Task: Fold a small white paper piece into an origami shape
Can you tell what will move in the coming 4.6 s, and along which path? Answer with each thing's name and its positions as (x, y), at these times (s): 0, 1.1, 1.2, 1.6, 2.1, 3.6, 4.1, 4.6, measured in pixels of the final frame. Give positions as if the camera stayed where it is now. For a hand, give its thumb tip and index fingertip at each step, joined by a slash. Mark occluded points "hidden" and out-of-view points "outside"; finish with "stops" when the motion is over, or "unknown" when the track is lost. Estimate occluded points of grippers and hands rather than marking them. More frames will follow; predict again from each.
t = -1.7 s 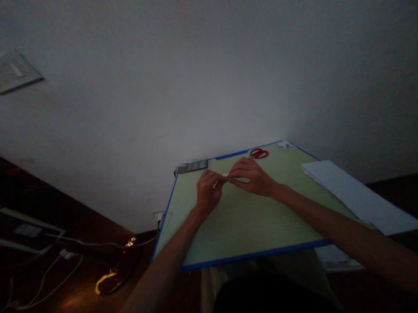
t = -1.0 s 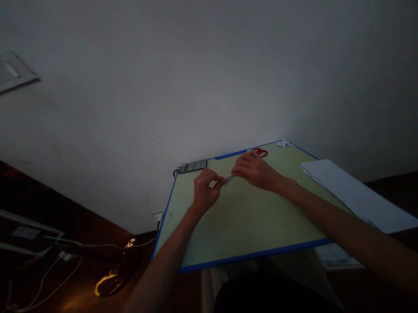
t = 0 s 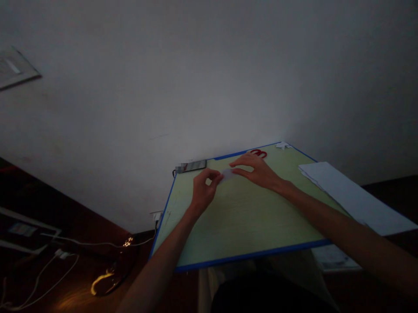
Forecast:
small folded white paper: (228, 174) (246, 158) (247, 160) (239, 178) (231, 172) stops
left hand: (223, 175)/(221, 177) (217, 176)/(216, 180) (216, 173)/(216, 172) (230, 181)/(230, 176) (224, 176)/(224, 176) (227, 179)/(227, 179) (224, 177)/(222, 176) (223, 175)/(221, 175)
right hand: (232, 171)/(229, 168) (249, 150)/(249, 151) (247, 151)/(249, 152) (235, 175)/(233, 178) (234, 175)/(232, 166) (232, 176)/(231, 178) (233, 174)/(232, 175) (234, 174)/(234, 175)

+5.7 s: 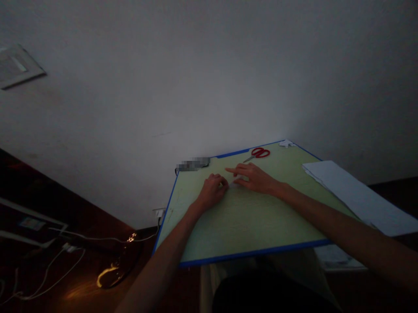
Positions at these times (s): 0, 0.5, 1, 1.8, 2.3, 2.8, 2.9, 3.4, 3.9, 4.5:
small folded white paper: (233, 184) (237, 180) (236, 180) (238, 182) (239, 185) (241, 194) (241, 193) (242, 193) (243, 193) (247, 194)
left hand: (225, 187)/(227, 188) (226, 187)/(229, 185) (226, 188)/(229, 187) (229, 188)/(230, 188) (229, 192)/(231, 194) (228, 196)/(236, 193) (229, 197)/(235, 194) (230, 199)/(233, 197) (235, 199)/(240, 193) (244, 197)/(247, 193)
right hand: (236, 181)/(225, 171) (241, 185)/(232, 173) (240, 186)/(241, 183) (240, 187)/(241, 185) (241, 189)/(241, 188) (248, 193)/(236, 194) (248, 194)/(236, 193) (252, 193)/(242, 190) (245, 192)/(242, 191) (250, 191)/(244, 190)

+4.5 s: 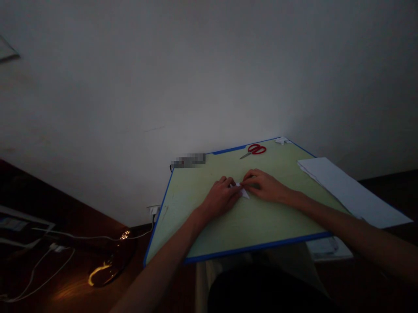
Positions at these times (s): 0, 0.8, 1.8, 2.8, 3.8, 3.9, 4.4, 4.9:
small folded white paper: (243, 191) (243, 192) (241, 192) (236, 186) (225, 178) (224, 177) (225, 184) (225, 183)
left hand: (240, 194)/(243, 190) (238, 188)/(242, 185) (247, 196)/(244, 191) (234, 193)/(231, 181) (222, 172)/(216, 176) (222, 171)/(216, 177) (225, 175)/(223, 172) (231, 184)/(226, 176)
right hand: (246, 187)/(240, 187) (246, 189)/(244, 190) (252, 201)/(254, 206) (241, 191)/(235, 180) (225, 174)/(231, 168) (227, 173)/(231, 167) (226, 176)/(224, 170) (228, 177)/(222, 170)

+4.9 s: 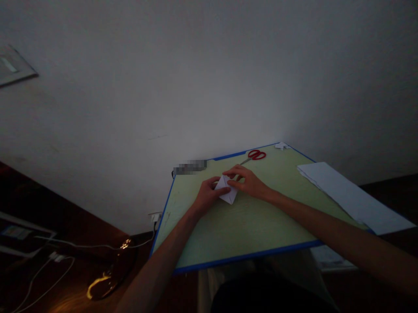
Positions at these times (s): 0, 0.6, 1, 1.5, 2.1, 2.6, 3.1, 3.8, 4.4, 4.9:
left hand: (232, 190)/(228, 181) (228, 187)/(227, 180) (226, 184)/(223, 179) (227, 184)/(223, 179) (229, 182)/(224, 173) (226, 179)/(223, 179) stops

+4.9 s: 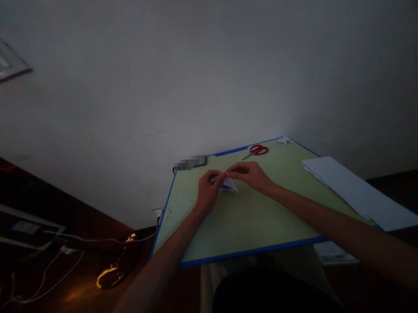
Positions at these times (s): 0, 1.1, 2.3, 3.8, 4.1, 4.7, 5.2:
left hand: (226, 174)/(224, 176) (229, 176)/(228, 175) (233, 180)/(229, 178) (233, 180)/(229, 172) (233, 180)/(230, 173) (227, 176)/(231, 176) (234, 182)/(231, 177)

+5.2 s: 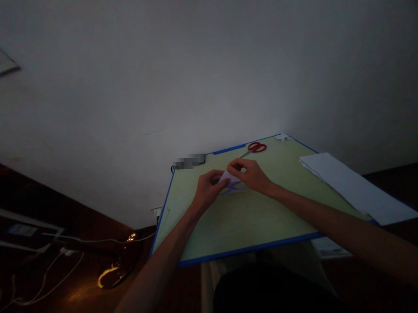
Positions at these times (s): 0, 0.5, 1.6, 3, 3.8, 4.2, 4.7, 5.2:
small folded white paper: (233, 183) (233, 182) (233, 184) (232, 183) (233, 183) (233, 184) (221, 177) (219, 178)
left hand: (232, 181)/(229, 175) (226, 179)/(229, 178) (233, 183)/(229, 177) (232, 182)/(229, 177) (234, 181)/(229, 176) (228, 175)/(227, 181) (216, 169)/(215, 170) (213, 169)/(213, 170)
right hand: (228, 169)/(228, 171) (228, 170)/(228, 172) (227, 170)/(228, 173) (228, 170)/(227, 172) (228, 169)/(227, 172) (227, 170)/(228, 173) (227, 170)/(226, 168) (230, 176)/(221, 177)

